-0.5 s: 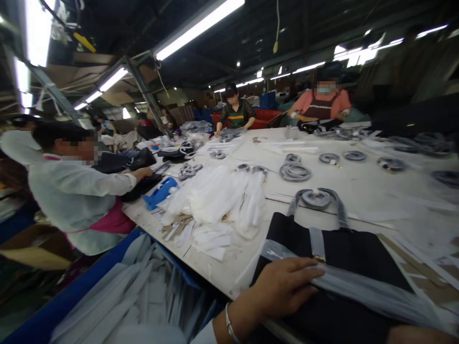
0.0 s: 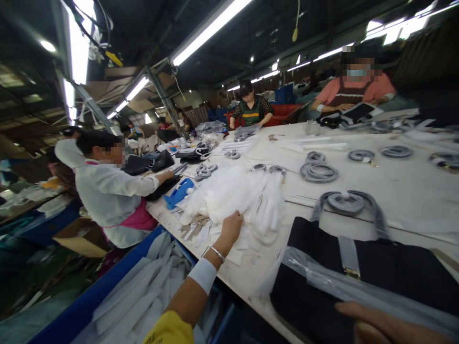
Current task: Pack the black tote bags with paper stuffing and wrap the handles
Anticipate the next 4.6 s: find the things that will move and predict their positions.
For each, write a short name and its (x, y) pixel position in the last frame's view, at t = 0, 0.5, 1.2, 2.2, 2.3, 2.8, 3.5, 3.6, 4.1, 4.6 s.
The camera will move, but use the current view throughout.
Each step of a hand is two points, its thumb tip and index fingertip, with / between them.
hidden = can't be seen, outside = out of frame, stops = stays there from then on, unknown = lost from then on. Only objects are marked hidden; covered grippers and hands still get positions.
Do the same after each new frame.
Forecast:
black tote bag: (372, 299) (369, 292) (371, 303) (351, 285) (352, 282) (347, 285) (356, 285) stops
paper hang tag: hidden hidden (305, 234) (362, 251) (353, 247) (346, 242) (327, 229) (326, 228) (313, 216) (306, 214)
left hand: (242, 221)/(242, 222) (238, 200)/(240, 199) (295, 189)/(290, 190) (313, 221)/(315, 217) (316, 220)/(318, 217) (315, 213)/(314, 216) (308, 212)/(308, 200) (310, 211)/(309, 200) (315, 208)/(310, 195) (303, 212)/(309, 193)

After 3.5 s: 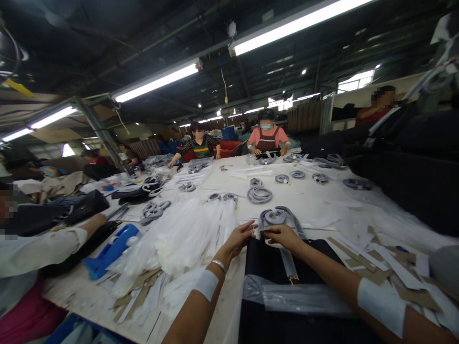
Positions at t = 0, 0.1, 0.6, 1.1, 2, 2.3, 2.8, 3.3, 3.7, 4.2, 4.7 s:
black tote bag: (298, 291) (298, 291) (298, 291) (298, 291) (296, 294) (303, 299) (312, 311) (314, 314) (309, 311) (307, 312) (308, 307)
paper hang tag: (273, 244) (273, 243) (262, 235) (257, 234) (244, 233) (273, 256) (272, 259) stops
left hand: (257, 233)/(255, 221) (258, 231)/(256, 221) (260, 227)/(256, 217) (253, 233)/(255, 215) (241, 231)/(241, 213) (280, 272)/(290, 266) (239, 283)/(240, 280) (247, 278)/(251, 285) (238, 294)/(238, 287) outside/(331, 332) outside
right hand: (264, 234)/(260, 233) (263, 230)/(261, 232) (259, 229)/(260, 236) (259, 224)/(258, 227) (271, 239)/(262, 242) (270, 240)/(265, 243) (376, 291)/(373, 293) unknown

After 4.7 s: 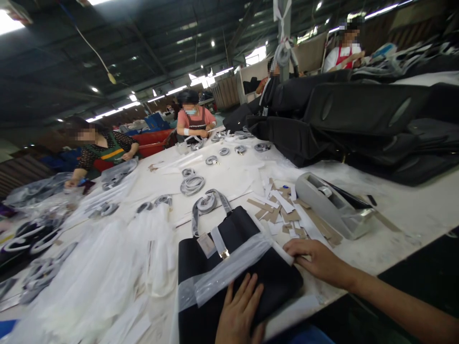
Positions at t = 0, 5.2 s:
black tote bag: (233, 272) (147, 185)
left hand: (253, 320)/(264, 286) (89, 228)/(132, 211)
right hand: (296, 259)/(287, 264) (134, 171)/(151, 149)

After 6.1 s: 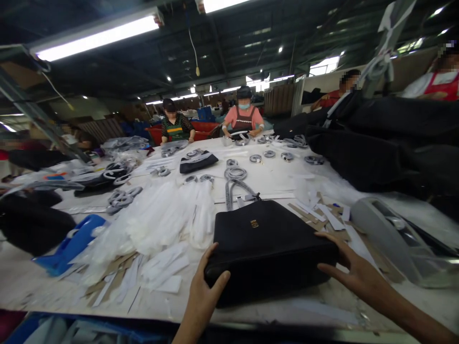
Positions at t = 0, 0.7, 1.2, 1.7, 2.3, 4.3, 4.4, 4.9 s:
black tote bag: (269, 248) (277, 259) (275, 254) (281, 250) (281, 247) (285, 258) (284, 257) (277, 254)
left hand: (224, 269)/(214, 245) (282, 292)/(277, 249) (289, 296)/(277, 259) (251, 209)/(250, 214) (259, 191)/(252, 187) (278, 230)/(280, 233) (278, 236)/(282, 237) (299, 277)/(302, 244)
right hand: (321, 264)/(317, 233) (255, 206)/(251, 206) (244, 209)/(247, 208) unknown

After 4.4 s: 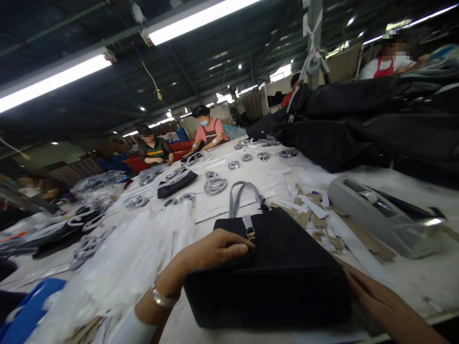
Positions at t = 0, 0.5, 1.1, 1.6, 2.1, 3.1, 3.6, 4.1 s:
black tote bag: (267, 270) (257, 269) (252, 265) (257, 258) (258, 261) (254, 267) (249, 270) (239, 272)
left hand: (249, 249)/(257, 247) (282, 294)/(279, 250) (286, 254)/(283, 241) (290, 240)/(280, 252) (254, 288)/(243, 260) (252, 291)/(241, 262) (248, 285)/(236, 264) (229, 264)/(222, 257)
right hand: (338, 270)/(324, 254) (312, 292)/(305, 267) (318, 298)/(310, 283) unknown

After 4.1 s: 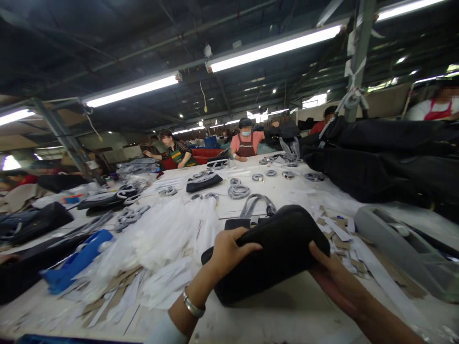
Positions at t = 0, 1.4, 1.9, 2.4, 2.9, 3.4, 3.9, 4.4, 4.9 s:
black tote bag: (267, 253) (277, 260) (280, 276) (268, 272) (255, 268) (250, 262) (254, 261) (261, 251) (272, 267)
white foam wrap strip: hidden hidden hidden hidden hidden (205, 227) (199, 191) (193, 154) (237, 201)
left hand: (260, 244)/(252, 240) (236, 294)/(229, 266) (231, 263)/(226, 259) (269, 290)/(262, 261) (269, 290)/(262, 260) (267, 288)/(262, 261) (266, 289)/(262, 261) (273, 290)/(265, 262) (263, 283)/(256, 257)
right hand: (312, 238)/(304, 223) (330, 282)/(309, 253) unknown

